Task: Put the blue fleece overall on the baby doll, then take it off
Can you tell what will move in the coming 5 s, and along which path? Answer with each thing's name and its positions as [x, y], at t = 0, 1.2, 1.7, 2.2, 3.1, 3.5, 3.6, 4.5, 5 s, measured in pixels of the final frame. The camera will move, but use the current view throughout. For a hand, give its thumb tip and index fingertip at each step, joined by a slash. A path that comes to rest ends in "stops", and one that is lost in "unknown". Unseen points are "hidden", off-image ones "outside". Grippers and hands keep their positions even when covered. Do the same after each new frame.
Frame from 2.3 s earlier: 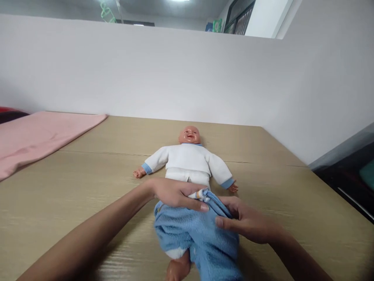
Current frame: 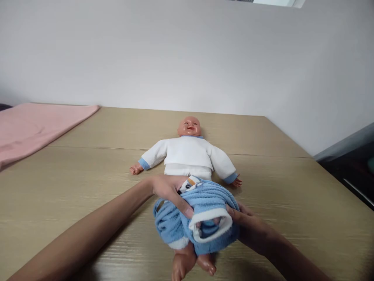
blue fleece overall: [199, 216] [203, 246] [202, 255] [204, 256] [203, 244] [199, 230] [200, 229] [193, 217] [191, 196]
baby doll: [188, 165] [188, 165] [187, 167] [187, 165] [190, 168] [189, 167] [190, 167] [189, 169] [191, 172]
left hand: [190, 225]/[200, 219] [203, 227]/[206, 214] [191, 246]/[206, 215] [194, 244]/[212, 213] [203, 246]/[222, 210] [210, 238]/[213, 226] [218, 243]/[211, 223] [172, 205]/[176, 197] [175, 164]/[170, 167]
right hand: [223, 207]/[209, 214] [207, 251]/[203, 227] [220, 265]/[215, 249] [224, 273]/[218, 253] [219, 257]/[226, 239] [223, 233]/[218, 221] [223, 233]/[217, 215] [208, 192]/[208, 193] [205, 164]/[207, 171]

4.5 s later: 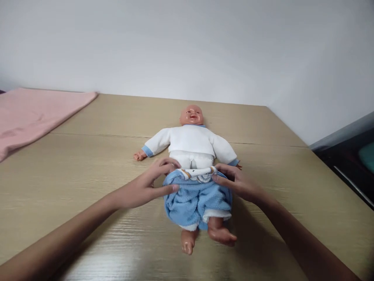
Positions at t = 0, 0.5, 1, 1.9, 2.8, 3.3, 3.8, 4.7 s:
blue fleece overall: [198, 197] [195, 179] [196, 175] [199, 175] [199, 172] stops
left hand: [179, 186]/[182, 180] [179, 150]/[174, 154] [177, 146]/[174, 151] [177, 151]/[174, 154] [175, 149]/[176, 148] [170, 139]/[175, 141] [174, 156]/[177, 151] [172, 149]/[173, 151]
right hand: [211, 175]/[210, 177] [208, 151]/[210, 158] [208, 145]/[209, 152] [218, 155]/[219, 161] [223, 149]/[216, 151] [226, 144]/[212, 147] [217, 162]/[214, 158] [220, 151]/[212, 158]

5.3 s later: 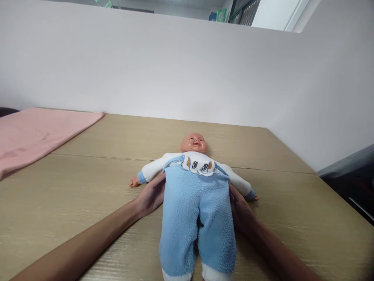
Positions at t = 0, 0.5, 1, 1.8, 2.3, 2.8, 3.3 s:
left hand: [170, 171]/[177, 170] [168, 175]/[168, 175] [163, 174]/[165, 173] [169, 167]/[167, 175] [170, 170]/[170, 177] [166, 171]/[168, 174] [165, 174]/[169, 176]
right hand: [222, 180]/[219, 187] [223, 180]/[220, 189] [224, 181]/[223, 188] [223, 172]/[220, 178] [216, 178]/[216, 182] [167, 154]/[162, 153] [158, 169]/[152, 167]

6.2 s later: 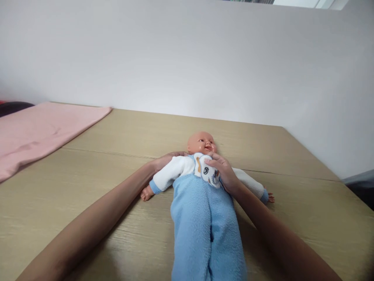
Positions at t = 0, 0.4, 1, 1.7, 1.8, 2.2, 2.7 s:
right hand: [203, 159]/[205, 162] [202, 162]/[205, 166] [211, 160]/[212, 166] [247, 184]/[246, 181] [255, 193]/[256, 181] [260, 197]/[260, 188] [248, 175]/[256, 163]

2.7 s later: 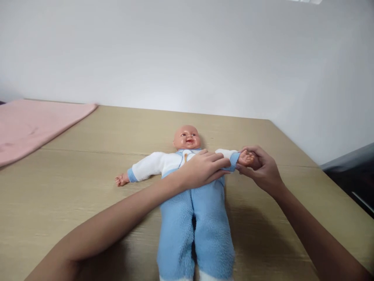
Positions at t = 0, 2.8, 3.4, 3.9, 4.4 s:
left hand: [230, 172]/[226, 168] [209, 153]/[210, 154] [206, 153]/[204, 154] [199, 184]/[206, 176] [192, 190]/[198, 188]
right hand: [232, 166]/[241, 153] [211, 151]/[210, 146] [229, 177]/[217, 161] [215, 177]/[215, 179] [219, 175]/[220, 175]

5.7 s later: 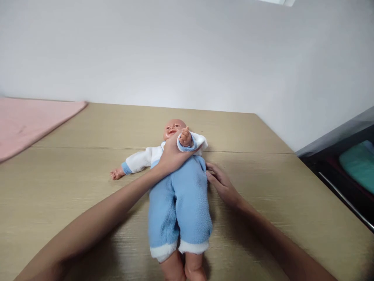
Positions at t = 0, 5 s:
right hand: [206, 171]/[201, 164] [174, 152]/[177, 151]

